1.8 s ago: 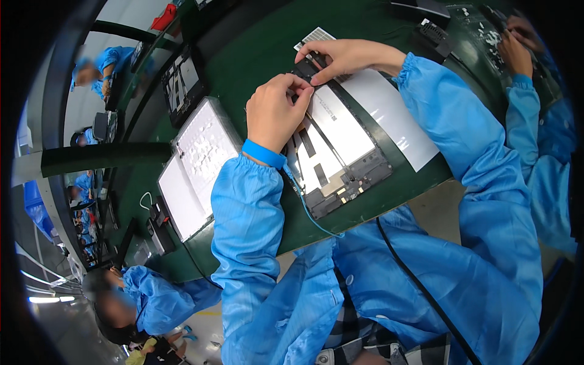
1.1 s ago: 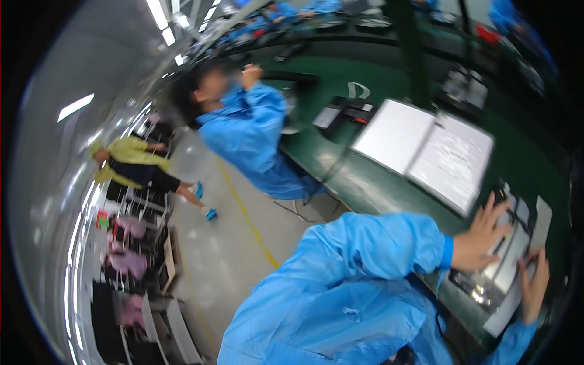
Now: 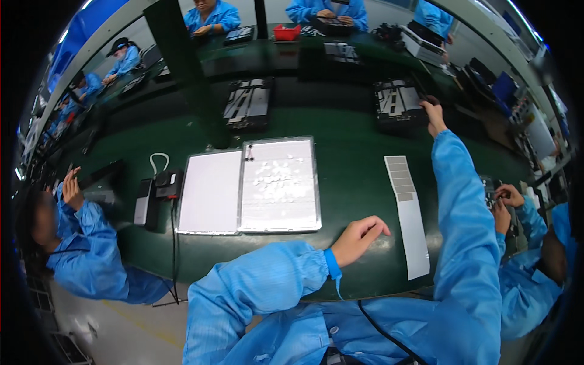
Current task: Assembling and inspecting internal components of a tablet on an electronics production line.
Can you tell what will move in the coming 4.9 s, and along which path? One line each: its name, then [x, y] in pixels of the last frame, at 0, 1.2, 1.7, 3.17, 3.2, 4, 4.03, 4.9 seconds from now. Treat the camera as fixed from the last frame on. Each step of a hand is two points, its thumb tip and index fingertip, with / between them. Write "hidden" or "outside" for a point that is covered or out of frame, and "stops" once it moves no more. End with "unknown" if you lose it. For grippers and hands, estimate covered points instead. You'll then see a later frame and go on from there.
open tablet chassis: [399, 100] hidden [376, 113] stops
open tablet chassis: [342, 52] [334, 50] [346, 56] [372, 209] [371, 207] [366, 220] stops
black tweezers: [423, 93] hidden hidden [420, 193] [420, 194] [431, 184] [431, 184] [425, 185]
left hand: [381, 228]/[385, 234] [375, 267]/[380, 265] [378, 245]/[385, 247] [343, 211]/[323, 182] [342, 212]/[321, 182] [398, 211]/[405, 203] stops
right hand: [418, 100]/[424, 95] [338, 67]/[328, 57] [367, 56]/[365, 45] [412, 191]/[408, 175] [415, 187]/[410, 173] [422, 179]/[416, 182] stops

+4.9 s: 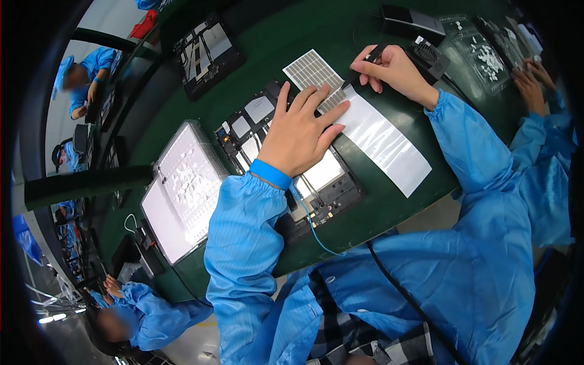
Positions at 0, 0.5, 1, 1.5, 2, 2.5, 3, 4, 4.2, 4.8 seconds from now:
open tablet chassis: [292, 164] [292, 164] [303, 153] [301, 164] [303, 161] [300, 163] [300, 163] [301, 162] [300, 165] [288, 170]
black tweezers: [363, 66] [372, 48] [321, 51] [252, 95] [248, 94] [347, 38] [372, 63] [288, 65] [290, 68] [289, 55]
left hand: [335, 122]/[347, 102] [338, 121]/[348, 100] [256, 136]/[231, 106] [249, 150]/[224, 128] [243, 152]/[239, 137] [308, 132]/[313, 115] [340, 124]/[346, 107] [264, 129]/[251, 105] [268, 130]/[255, 106] [269, 131]/[271, 107]
right hand: [355, 66]/[353, 69] [364, 42]/[358, 47] [315, 42]/[310, 50] [239, 94]/[251, 95] [237, 96]/[246, 96] [333, 40]/[332, 41] [363, 61]/[363, 61] [277, 63]/[286, 69] [278, 65]/[287, 71] [279, 61]/[281, 61]

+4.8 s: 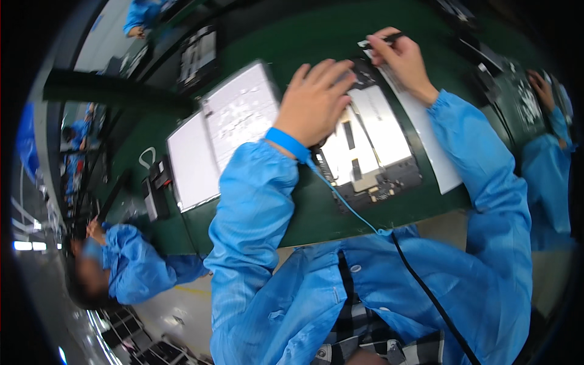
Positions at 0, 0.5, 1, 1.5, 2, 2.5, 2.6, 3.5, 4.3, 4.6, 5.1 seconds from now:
black tweezers: [383, 40] [390, 40] [394, 40] [392, 38] [284, 70] [292, 69] [294, 73] [290, 68] [396, 62] stops
left hand: [349, 97]/[357, 76] [216, 106]/[212, 101] [214, 111]/[218, 105] [213, 108]/[211, 105] [261, 102]/[256, 90] [250, 99]/[254, 90] [260, 102]/[264, 96] [256, 105]/[260, 105] [265, 97]/[262, 85] [362, 89]/[355, 77] [366, 85]/[360, 81]
right hand: [374, 41]/[373, 42] [385, 35]/[380, 35] [387, 35]/[382, 37] [385, 35]/[380, 35] [289, 100]/[266, 97] [272, 101]/[264, 91] [273, 101]/[266, 90] [271, 98]/[270, 89] [375, 73]/[377, 61] [372, 86]/[373, 75] [376, 78]/[372, 65]

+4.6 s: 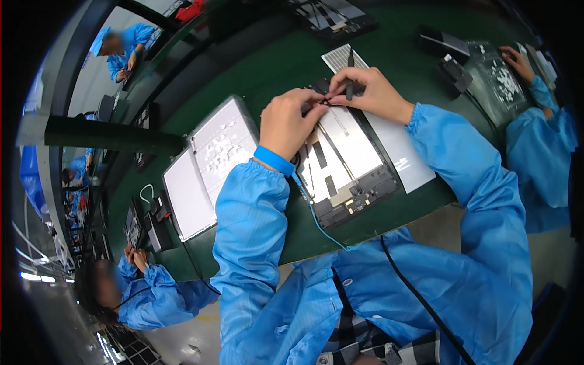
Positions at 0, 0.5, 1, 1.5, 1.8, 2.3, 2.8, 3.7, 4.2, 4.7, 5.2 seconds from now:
open tablet chassis: [339, 155] [339, 155] [339, 156] [340, 151] [337, 147] [336, 145] outside outside outside stops
black tweezers: [350, 73] [353, 71] [343, 70] [343, 68] [389, 107] [391, 123] [436, 37] [410, 51] [393, 60] [388, 81] [390, 77]
left hand: [326, 106]/[319, 96] [330, 101]/[324, 98] [331, 104]/[326, 102] [323, 97]/[311, 91] [339, 160]/[327, 127] [332, 170]/[327, 150] [353, 153]/[354, 130] [380, 155]/[383, 147] [374, 162]/[379, 144] [391, 203]/[407, 175] [397, 207]/[401, 183]
right hand: [336, 101]/[335, 90] [339, 92]/[333, 80] [336, 93]/[325, 72] [333, 92]/[330, 70] [373, 129]/[379, 115] [374, 146]/[383, 140] outside outside [377, 54]/[365, 56] [374, 79]/[365, 72] [377, 75]/[369, 69]

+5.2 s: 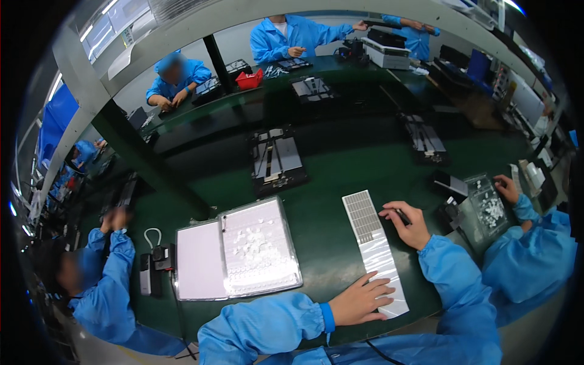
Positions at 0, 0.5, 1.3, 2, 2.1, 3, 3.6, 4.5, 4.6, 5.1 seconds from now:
open tablet chassis: [313, 89] [313, 89] [303, 81] [390, 177] [402, 250] [346, 272] [350, 278] [350, 278] [350, 278] [352, 274]
black tweezers: [401, 214] [347, 142] hidden hidden hidden [407, 207] [409, 203] [419, 198] [423, 196] [354, 205]
left hand: [384, 317]/[390, 299] [390, 306]/[399, 289] [390, 307]/[404, 290] [365, 256]/[384, 251] [345, 249]/[372, 252] [333, 284]/[305, 249] [385, 241]/[387, 226] [383, 242]/[391, 229] [384, 245]/[393, 231] [324, 252]/[320, 219]
right hand: [391, 212]/[386, 205] [343, 141]/[338, 133] [318, 96]/[304, 90] [428, 134]/[427, 125] [442, 176]/[438, 170] [398, 226]/[394, 198] [405, 200]/[401, 204] [412, 196]/[407, 200] [415, 193]/[410, 196] [348, 204]/[346, 208]

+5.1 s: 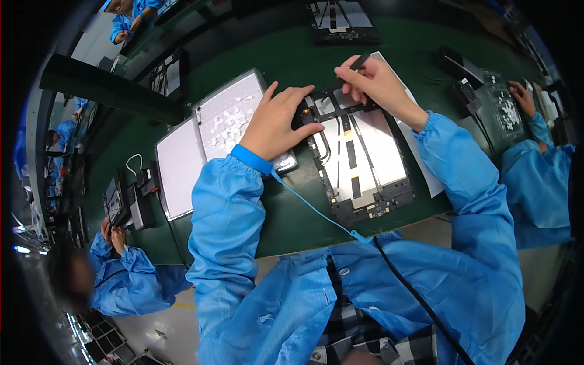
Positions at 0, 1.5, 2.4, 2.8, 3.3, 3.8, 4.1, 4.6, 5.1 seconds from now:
black tweezers: [351, 70] [418, 82] [401, 73] [379, 75] [382, 70] [404, 68] [402, 69] [389, 51] [250, 81]
left hand: [320, 127]/[311, 89] [390, 122]/[396, 109] [340, 108]/[342, 86] [344, 110]/[345, 88] [341, 112]/[352, 98] [221, 99]/[217, 93] [206, 112]/[200, 114] [207, 105]/[204, 105] [229, 111]/[224, 108]
right hand: [343, 68]/[341, 74] [414, 78]/[411, 79] [398, 66]/[394, 72] [372, 69]/[370, 75] [372, 69]/[372, 71] [401, 65]/[397, 62] [399, 64]/[395, 61] [374, 48]/[367, 46] [247, 105]/[242, 95]

